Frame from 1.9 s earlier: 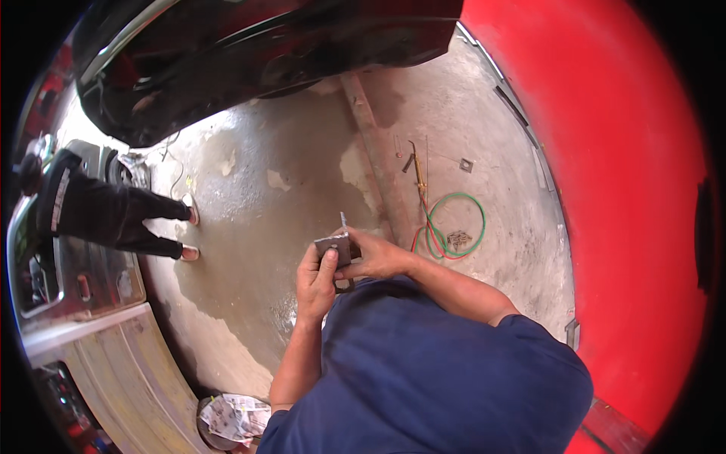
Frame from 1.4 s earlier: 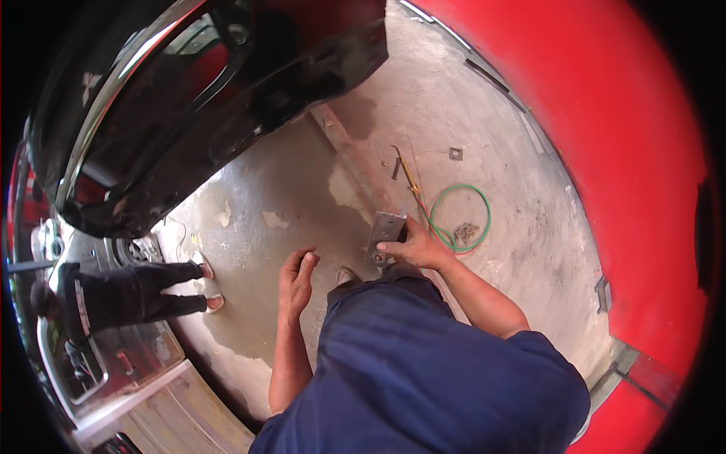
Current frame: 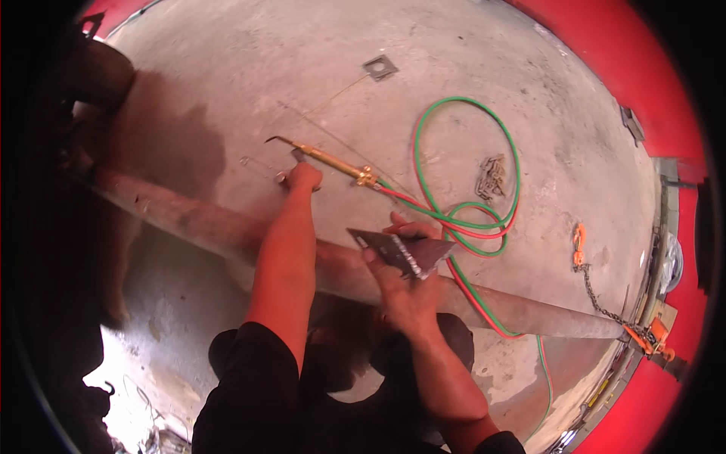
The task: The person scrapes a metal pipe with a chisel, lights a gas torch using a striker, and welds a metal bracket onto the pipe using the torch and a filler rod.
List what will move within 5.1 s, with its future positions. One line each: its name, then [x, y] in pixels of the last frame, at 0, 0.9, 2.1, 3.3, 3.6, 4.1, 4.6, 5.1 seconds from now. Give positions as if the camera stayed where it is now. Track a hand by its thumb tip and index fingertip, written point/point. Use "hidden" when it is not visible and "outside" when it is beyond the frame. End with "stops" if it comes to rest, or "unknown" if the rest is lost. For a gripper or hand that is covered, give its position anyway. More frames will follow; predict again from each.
metal angle bracket: [403, 252] [194, 225] [196, 233] [201, 222] [201, 227] [187, 237] [193, 237] [192, 231]
flat steel chisel: [298, 158] [119, 260] [130, 334] [166, 257] [169, 254] [139, 287] [171, 256] [150, 276]
left hand: [316, 176]/[308, 176] [137, 279]/[134, 264] [143, 355]/[139, 328] [176, 281]/[182, 277] [173, 286]/[179, 284] [149, 338]/[151, 314] [175, 286]/[184, 289] [166, 310]/[171, 302]
right hand: [369, 254]/[401, 231] [193, 239]/[196, 211] [200, 249]/[199, 223] [200, 234]/[200, 209] [206, 238]/[201, 215] [189, 256]/[191, 229] [196, 252]/[194, 226] [192, 250]/[196, 223]

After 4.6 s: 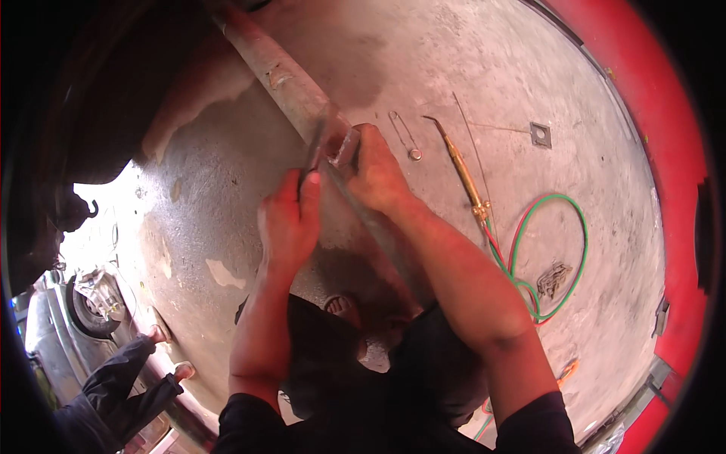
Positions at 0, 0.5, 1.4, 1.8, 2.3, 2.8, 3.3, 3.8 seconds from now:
metal angle bracket: [344, 149] [349, 143] [351, 143] [355, 145] [350, 144] [363, 141] [359, 140] [348, 143]
flat steel chisel: [316, 148] [295, 149] [327, 153] [314, 141] [241, 161] [322, 151] [288, 141] [226, 176]
left hand: [306, 178]/[304, 188] [297, 197]/[299, 192] [306, 181]/[305, 178] [309, 168]/[305, 172] [263, 198]/[268, 183] [297, 180]/[301, 179] [283, 183]/[290, 186] [246, 226]/[262, 201]
right hand: [336, 163]/[352, 140] [336, 159]/[357, 139] [342, 158]/[361, 136] [344, 159]/[367, 141] [345, 158]/[363, 137] [352, 155]/[372, 138] [349, 160]/[367, 140] [339, 160]/[358, 138]

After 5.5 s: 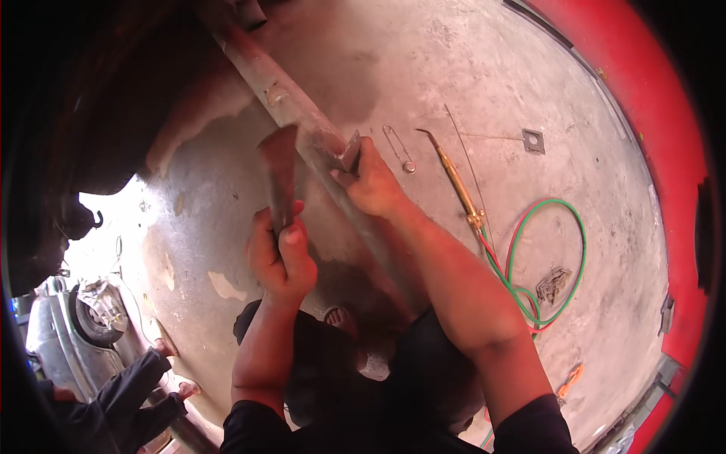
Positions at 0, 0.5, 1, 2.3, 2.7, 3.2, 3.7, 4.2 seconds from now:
metal angle bracket: [346, 154] [351, 159] [351, 157] [348, 159] [352, 147] [370, 187] [368, 191] [351, 173]
flat steel chisel: [281, 179] [318, 168] [269, 165] [314, 151] [284, 142] [287, 144] [293, 143] [285, 143]
left hand: [308, 212]/[306, 205] [311, 194]/[313, 197] [286, 208]/[295, 199] [304, 178]/[308, 189] [280, 162]/[291, 173] [287, 160]/[297, 169] [291, 160]/[301, 171] [283, 161]/[295, 170]
right hand: [339, 172]/[355, 152] [337, 175]/[358, 157] [337, 173]/[362, 154] [343, 169]/[365, 149] [342, 166]/[369, 151] [356, 171]/[373, 163] [359, 191]/[375, 187] [357, 197]/[368, 171]

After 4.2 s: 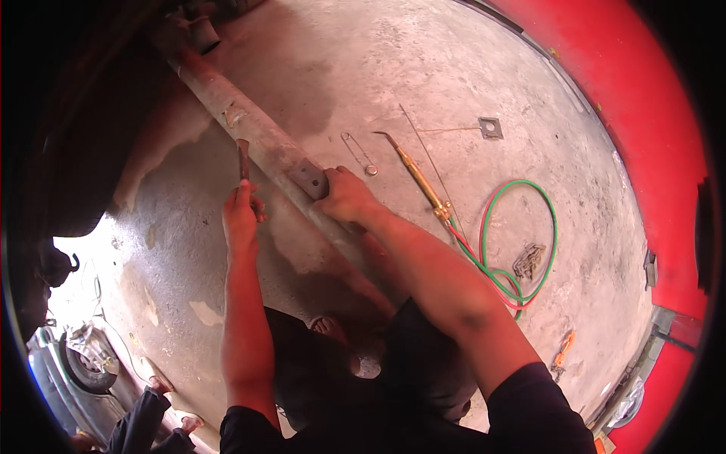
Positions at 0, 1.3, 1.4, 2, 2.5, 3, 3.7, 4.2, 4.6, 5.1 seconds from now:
metal angle bracket: [313, 184] [322, 183] [320, 182] [290, 176] [306, 185] [311, 191] [310, 193] stops
flat steel chisel: [244, 163] [231, 172] [231, 173] [236, 175] [239, 168] [238, 169] [240, 169] [244, 170] [255, 172] [254, 171]
left hand: [245, 182]/[258, 189] [239, 183]/[253, 189] [237, 184]/[249, 191] [226, 183]/[237, 190] [245, 179]/[256, 188] [246, 180]/[257, 187] [248, 179]/[258, 187] [252, 180]/[259, 190] [265, 180]/[271, 196] [265, 178]/[273, 194]
right hand: [322, 207]/[329, 179] [324, 214]/[342, 166] [319, 215]/[337, 171] [299, 203]/[307, 175] [315, 180]/[321, 170] [323, 188]/[322, 179] [332, 198]/[326, 184] [330, 198]/[329, 184] [384, 74]/[384, 136] unknown

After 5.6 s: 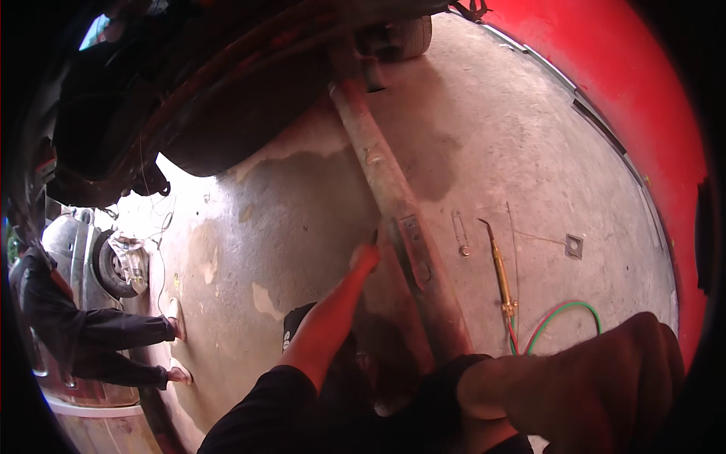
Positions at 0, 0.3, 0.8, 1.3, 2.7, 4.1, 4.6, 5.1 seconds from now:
orange plastic jar: hidden hidden hidden hidden hidden [462, 323] [391, 318] [359, 314]
white jar lid: hidden hidden hidden hidden hidden [437, 319] [360, 311] [334, 301]
left hand: [377, 245]/[372, 252] [344, 220]/[334, 220] [203, 8]/[201, 0] [194, 8]/[192, 4] unknown

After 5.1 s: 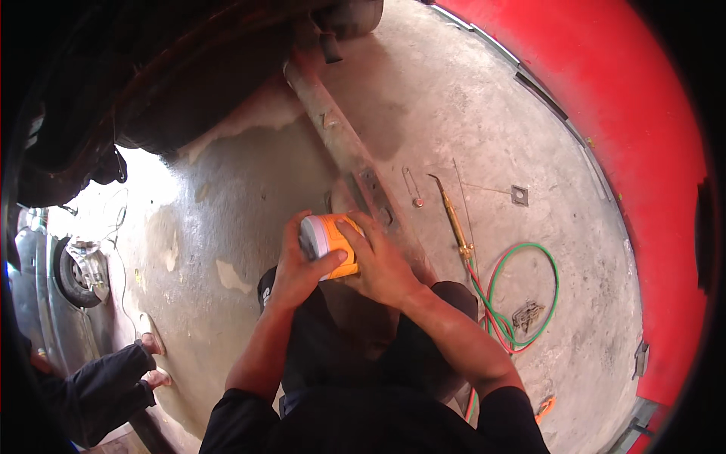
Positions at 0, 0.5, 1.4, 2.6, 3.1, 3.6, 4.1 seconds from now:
orange plastic jar: [340, 245] [357, 241] [352, 220] [347, 242] stops
white jar lid: [313, 241] [337, 250] [319, 218] [311, 238] [296, 251] [294, 240] hidden
left hand: [343, 259]/[312, 214] [348, 275]/[348, 216] [360, 238]/[321, 187] [327, 229]/[305, 232] [301, 234]/[298, 244] [272, 221]/[270, 232] [375, 199]/[365, 185]
right hand: [344, 275]/[341, 222] [367, 217]/[334, 219] [369, 227]/[348, 190] [430, 180]/[419, 179] [419, 179]/[408, 180] [402, 177]/[392, 177] [418, 181]/[408, 180]

